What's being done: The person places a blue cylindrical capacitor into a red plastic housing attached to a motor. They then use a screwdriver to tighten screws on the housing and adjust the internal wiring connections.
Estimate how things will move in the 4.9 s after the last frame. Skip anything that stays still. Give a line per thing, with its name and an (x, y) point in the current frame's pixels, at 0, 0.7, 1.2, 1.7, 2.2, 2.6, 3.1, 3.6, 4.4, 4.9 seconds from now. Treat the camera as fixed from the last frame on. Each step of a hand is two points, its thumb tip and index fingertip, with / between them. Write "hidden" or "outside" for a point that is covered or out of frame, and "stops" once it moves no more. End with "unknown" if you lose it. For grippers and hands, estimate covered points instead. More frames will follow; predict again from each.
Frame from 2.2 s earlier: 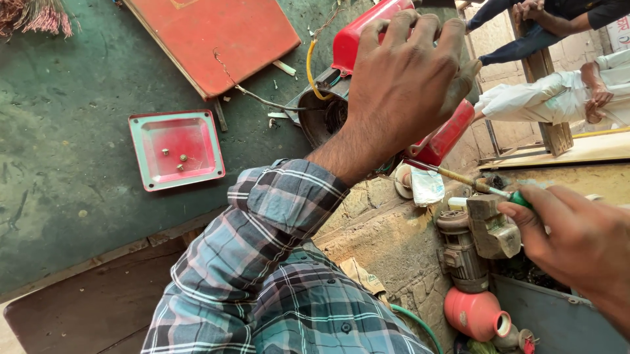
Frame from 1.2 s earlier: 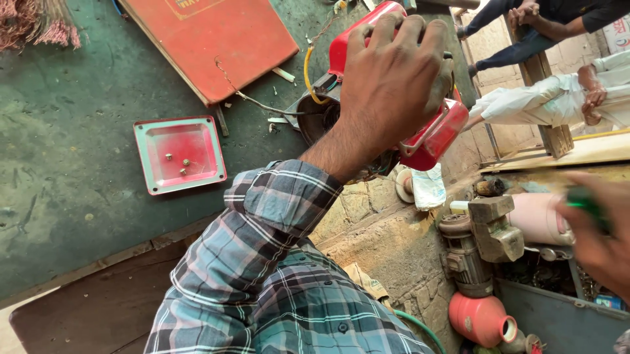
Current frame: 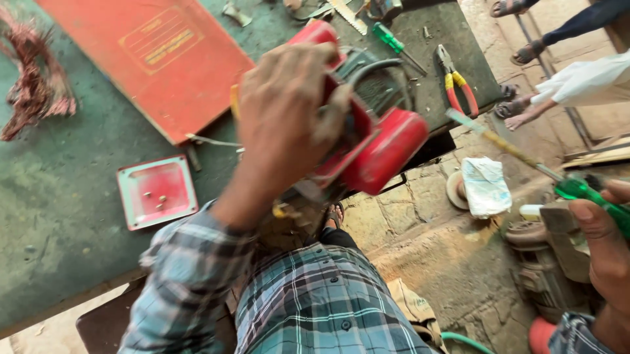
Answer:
electric motor with red terminal box and capacitor covers: (335, 123) (373, 98) (366, 102) stops
long green-handled screwdriver with yellow-sleeved shaft: (537, 165) (526, 136) (494, 139) (487, 142) (495, 132) (459, 156) (492, 135) (483, 145) (522, 111) (528, 101)
left hand: (347, 86)/(329, 51) (364, 66)/(324, 39) (355, 68)/(320, 42) (354, 68)/(322, 46) (353, 69)/(321, 50) (357, 69)/(327, 50) (357, 67)/(326, 49) (358, 66)/(324, 50) (355, 69)/(326, 52) (353, 70)/(319, 55)
right hand: (582, 217)/(597, 210) outside/(620, 179) (582, 186)/(571, 176) (583, 188)/(557, 176) (569, 181)/(537, 193) (551, 224)/(526, 202) (586, 194)/(548, 186) (558, 198)/(527, 206) (620, 165)/(579, 169) (606, 139)/(575, 158)

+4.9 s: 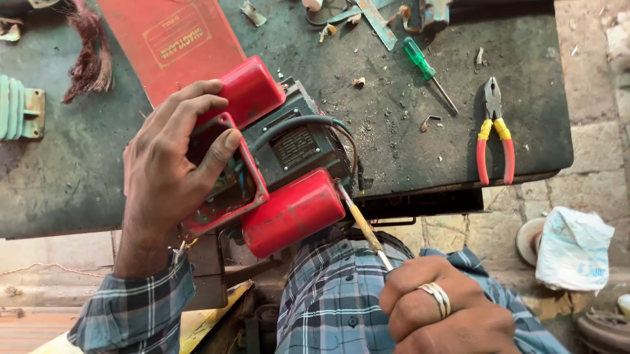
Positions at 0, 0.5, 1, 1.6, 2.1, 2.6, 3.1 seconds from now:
electric motor with red terminal box and capacitor covers: (265, 162) (262, 165) (256, 167) (263, 167) (258, 170) (247, 168) (258, 168)
long green-handled screwdriver with yellow-sleeved shaft: (379, 251) (366, 248) (373, 262) (403, 220) (394, 209) (395, 236) (361, 253)
left hand: (240, 133)/(219, 106) (238, 132)/(217, 104) (230, 133)/(211, 103) (175, 114)/(167, 80) (172, 118)/(161, 84) (161, 121)/(157, 87) (169, 124)/(170, 96)
right hand: outside outside/(446, 341) outside (431, 247)/(455, 243) (437, 231)/(452, 240) (445, 303)/(479, 288) (399, 347)/(445, 338)

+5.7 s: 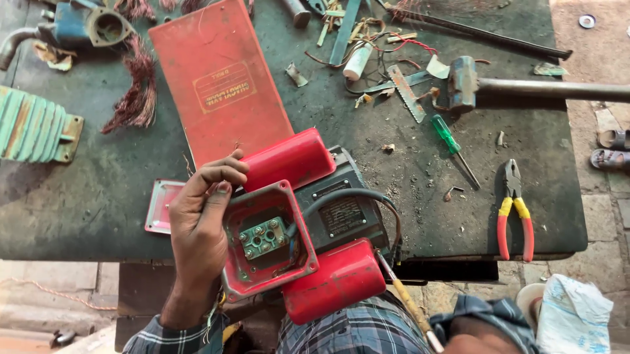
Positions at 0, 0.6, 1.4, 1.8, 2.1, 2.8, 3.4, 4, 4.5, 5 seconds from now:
electric motor with red terminal box and capacitor covers: (303, 228) (319, 219) (325, 219) (326, 218) (328, 217) (331, 216) (321, 220) (312, 222) stops
long green-handled screwdriver with yellow-sleeved shaft: (426, 329) outside outside outside outside outside outside outside outside outside
left hand: (225, 186)/(241, 180) (230, 186)/(243, 176) (233, 187)/(247, 178) (235, 187)/(249, 182) (239, 190)/(252, 186) (240, 191)/(256, 187) (222, 194)/(232, 188) outside/(255, 287) (268, 343)/(290, 273) (268, 330)/(289, 277)

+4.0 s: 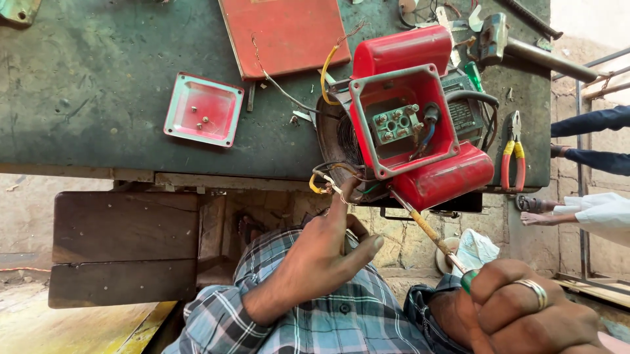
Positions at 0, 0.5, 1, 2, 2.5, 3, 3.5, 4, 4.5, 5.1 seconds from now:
long green-handled screwdriver with yellow-sleeved shaft: (448, 254) (459, 259) (460, 254) hidden hidden (593, 307) (508, 262) (415, 201) (422, 214) (398, 207)
left hand: (379, 243)/(355, 184) (382, 231)/(380, 176) (371, 224)/(375, 181) (342, 234)/(371, 188) (339, 249)/(358, 187) (336, 252)/(362, 190) (351, 251)/(354, 236) (377, 225)/(369, 176) (396, 227)/(379, 176) (379, 212)/(376, 173)
right hand: (559, 345)/(536, 349) outside outside/(547, 353) unknown

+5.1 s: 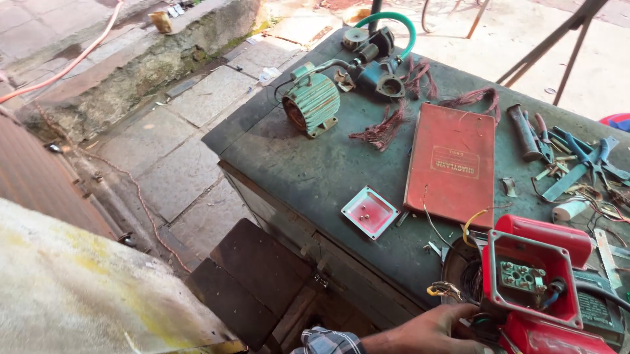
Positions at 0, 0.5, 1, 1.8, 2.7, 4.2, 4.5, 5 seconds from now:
electric motor with red terminal box and capacitor covers: (537, 290) (537, 290) (537, 290) (537, 290) (537, 290) (546, 299) (581, 278) (599, 292)
long green-handled screwdriver with yellow-sleeved shaft: (504, 350) outside outside outside outside hidden hidden hidden
left hand: (481, 353)/(489, 322) outside/(487, 316) outside (524, 331)/(507, 243) outside (585, 266)/(604, 243) (587, 247)/(622, 219) (554, 279)/(568, 246)
right hand: (487, 333)/(496, 353) outside outside outside (603, 251)/(589, 242) (611, 319)/(588, 299) outside outside

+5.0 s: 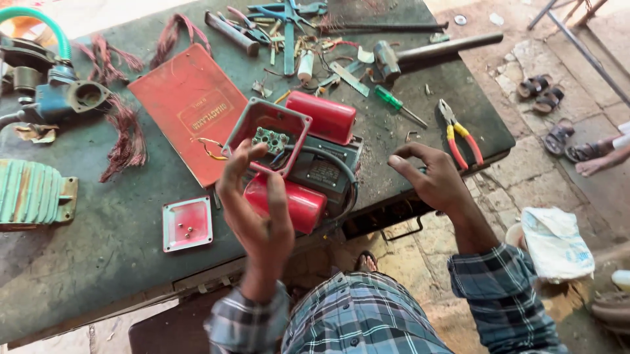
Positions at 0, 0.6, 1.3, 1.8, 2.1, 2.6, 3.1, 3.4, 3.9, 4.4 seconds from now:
electric motor with red terminal box and capacitor covers: (300, 160) (299, 154) (304, 156) (326, 147) (325, 146) (331, 150) (340, 147) stops
long green-handled screwdriver with yellow-sleeved shaft: hidden hidden hidden hidden hidden (458, 205) (482, 253) (410, 230) (403, 223) (402, 219)
left hand: (276, 178)/(249, 154) (312, 182)/(276, 169) (304, 191)/(287, 173) (284, 152)/(264, 107) (278, 119)/(265, 61) (291, 111)/(302, 93) (304, 86)/(305, 87) stops
right hand: (394, 163)/(394, 158) (289, 94)/(276, 84) (299, 110)/(286, 96) (376, 113)/(382, 102) (379, 147)/(399, 136) (432, 182)/(422, 186) (629, 314)/(585, 318) (513, 264)/(492, 276) (507, 251)/(484, 261) (517, 248)/(489, 257)

